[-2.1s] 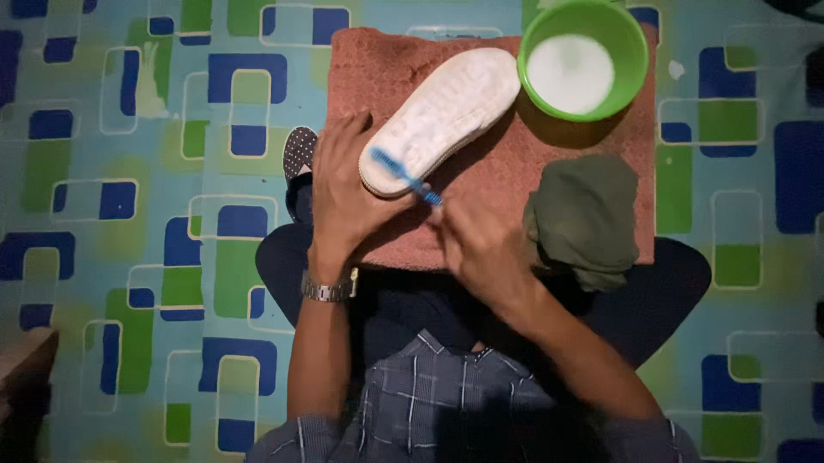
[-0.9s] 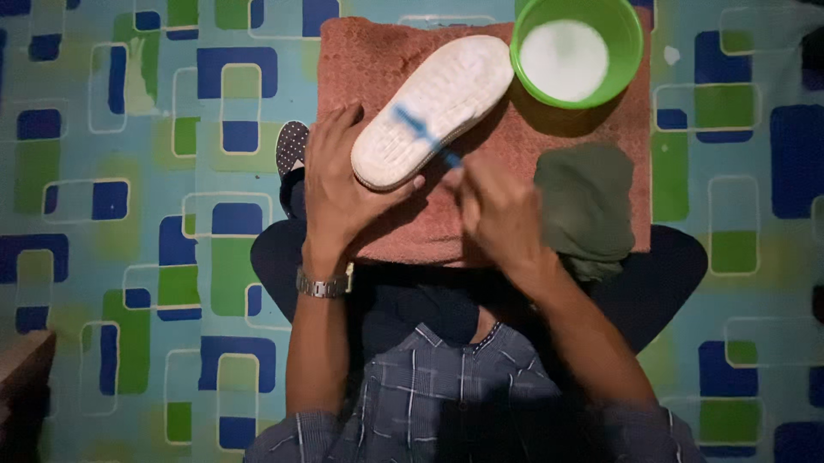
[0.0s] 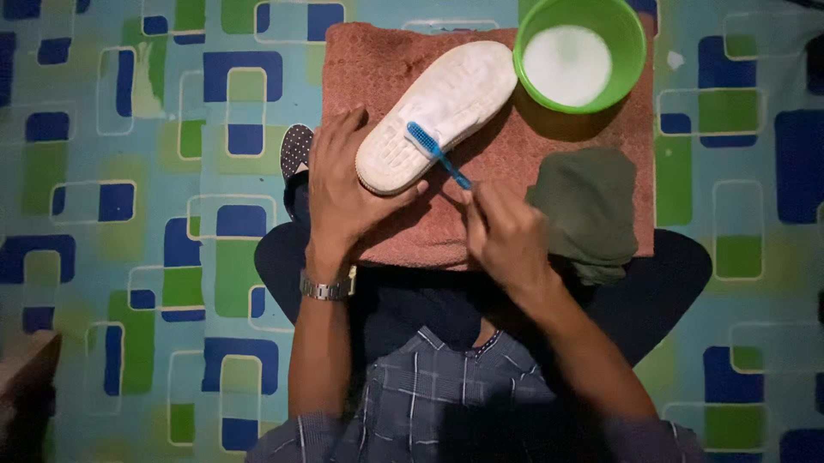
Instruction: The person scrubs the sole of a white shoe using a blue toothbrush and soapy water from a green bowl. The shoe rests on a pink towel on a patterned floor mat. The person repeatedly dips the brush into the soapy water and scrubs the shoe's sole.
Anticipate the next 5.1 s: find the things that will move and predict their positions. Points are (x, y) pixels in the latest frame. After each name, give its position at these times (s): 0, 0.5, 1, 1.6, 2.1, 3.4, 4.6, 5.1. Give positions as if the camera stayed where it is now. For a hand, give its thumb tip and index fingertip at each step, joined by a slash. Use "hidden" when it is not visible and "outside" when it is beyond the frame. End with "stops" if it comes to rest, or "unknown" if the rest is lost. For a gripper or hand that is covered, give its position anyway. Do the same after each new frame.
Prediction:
blue toothbrush: (440, 157) (479, 121) (456, 142) (496, 102) (468, 131) (484, 114) (496, 104) (461, 135)
right hand: (472, 192)/(473, 200) (497, 169)/(499, 177) (487, 179)/(491, 189) (518, 146)/(521, 147) (500, 165)/(505, 176) (508, 154)/(513, 161) (512, 152)/(517, 158) (494, 169)/(496, 179)

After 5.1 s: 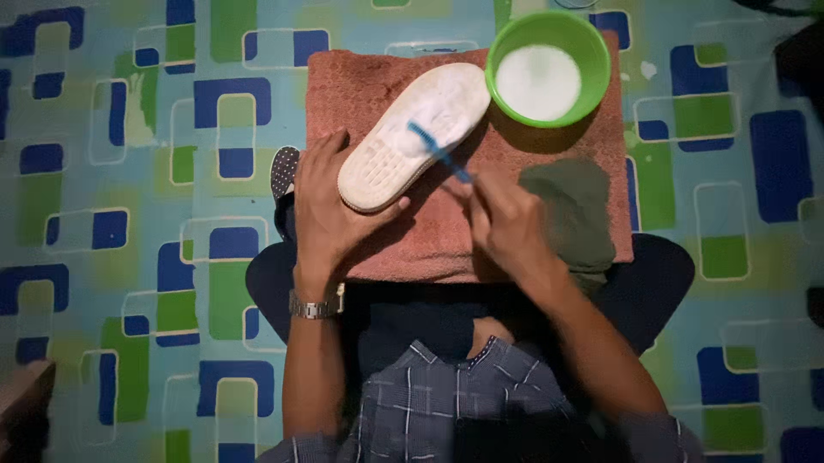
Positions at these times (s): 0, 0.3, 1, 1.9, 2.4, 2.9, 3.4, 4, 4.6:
blue toothbrush: (440, 154) (443, 144) (440, 144) (466, 121) (445, 143) (474, 119) (442, 150) (442, 146) (494, 121)
right hand: (473, 185)/(476, 194) (474, 178)/(479, 186) (475, 174)/(476, 183) (487, 159)/(491, 166) (469, 178)/(471, 172) (494, 156)/(495, 163) (473, 177)/(478, 184) (480, 169)/(482, 172) (511, 164)/(512, 169)

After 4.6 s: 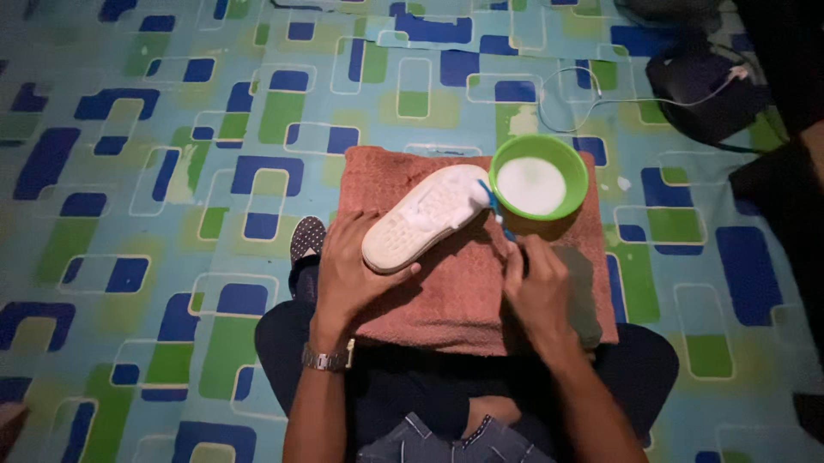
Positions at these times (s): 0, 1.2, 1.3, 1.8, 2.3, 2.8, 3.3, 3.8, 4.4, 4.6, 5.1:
blue toothbrush: (496, 210) (478, 210) (458, 224) (479, 206) (460, 220) (485, 201) (455, 227) (484, 201) (465, 227) (456, 233) (470, 218)
left hand: (417, 270)/(385, 218) (411, 289)/(378, 218) (395, 295)/(375, 219) (397, 172)/(411, 165) (390, 168)/(400, 155) (385, 164)/(394, 153) (385, 161)/(392, 149) (391, 163)/(396, 156) (391, 163)/(398, 155) (391, 165)/(399, 157) (395, 168)/(404, 158)
right hand: (509, 245)/(509, 249) (497, 240)/(498, 246) (485, 251)/(489, 257) (494, 239)/(496, 243) (485, 248)/(487, 247) (498, 232)/(501, 237) (477, 250)/(481, 253) (493, 233)/(497, 235) (475, 254)/(478, 255) (477, 249)/(482, 250) (478, 247)/(480, 249)

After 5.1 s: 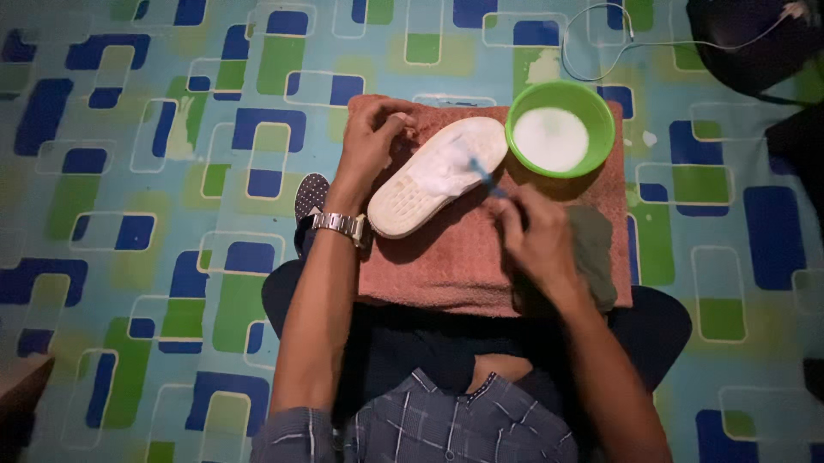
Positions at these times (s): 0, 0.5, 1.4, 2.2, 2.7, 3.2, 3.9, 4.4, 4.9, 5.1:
blue toothbrush: (484, 175) (480, 172) (477, 177) (488, 166) (473, 174) (493, 160) (484, 171) (443, 198) (491, 169) (461, 192)
left hand: (404, 118)/(413, 108) (393, 117)/(401, 106) (394, 117)/(403, 111) (389, 125)/(402, 119) (421, 247)/(390, 155) (417, 233)/(387, 170) (417, 236)/(380, 176) stops
right hand: (492, 206)/(494, 209) (502, 202)/(507, 209) (494, 219)/(493, 218) (511, 199)/(516, 207) (497, 208)/(504, 215) (508, 199)/(512, 207) (499, 205)/(505, 211) (473, 231)/(476, 231) (507, 204)/(510, 214) (489, 225)/(490, 225)

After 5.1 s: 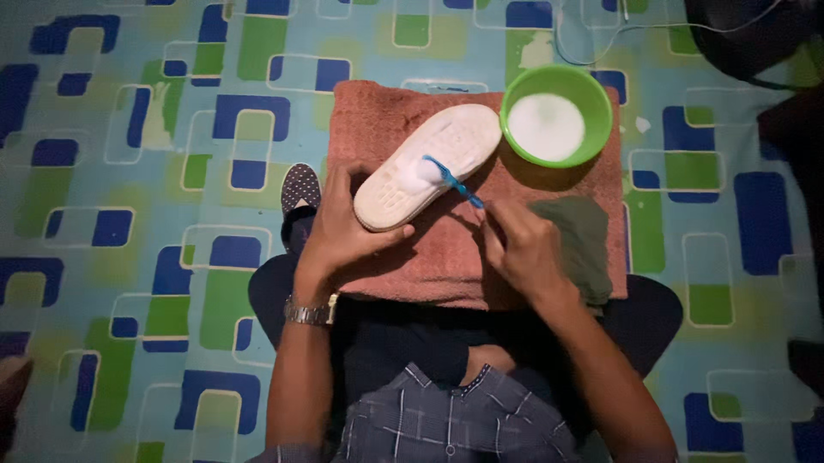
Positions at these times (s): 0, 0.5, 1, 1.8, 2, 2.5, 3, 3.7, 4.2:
blue toothbrush: (455, 181) (479, 159) (455, 180) (446, 188) (504, 161) (472, 173) (482, 165) (503, 151) (491, 190)
right hand: (484, 216)/(485, 216) (496, 201)/(500, 204) (479, 202)/(486, 217) (478, 218)/(479, 219) (515, 197)/(518, 205) (485, 212)/(487, 220) (496, 205)/(500, 203) (514, 186)/(526, 199) (513, 237)/(521, 226)

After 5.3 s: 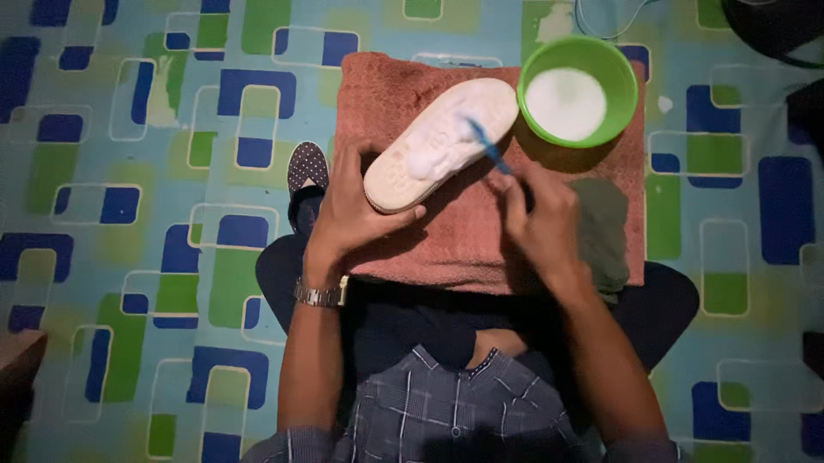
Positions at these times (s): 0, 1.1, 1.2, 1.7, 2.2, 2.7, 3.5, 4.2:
blue toothbrush: (488, 147) (434, 185) (442, 172) (410, 212) (447, 174) (419, 205) (432, 188) (427, 192)
right hand: (503, 187)/(504, 193) (460, 222)/(463, 228) (464, 209)/(466, 213) (442, 241)/(441, 238) (470, 216)/(468, 221) (448, 228)/(449, 234) (457, 225)/(459, 234) (451, 230)/(452, 234)

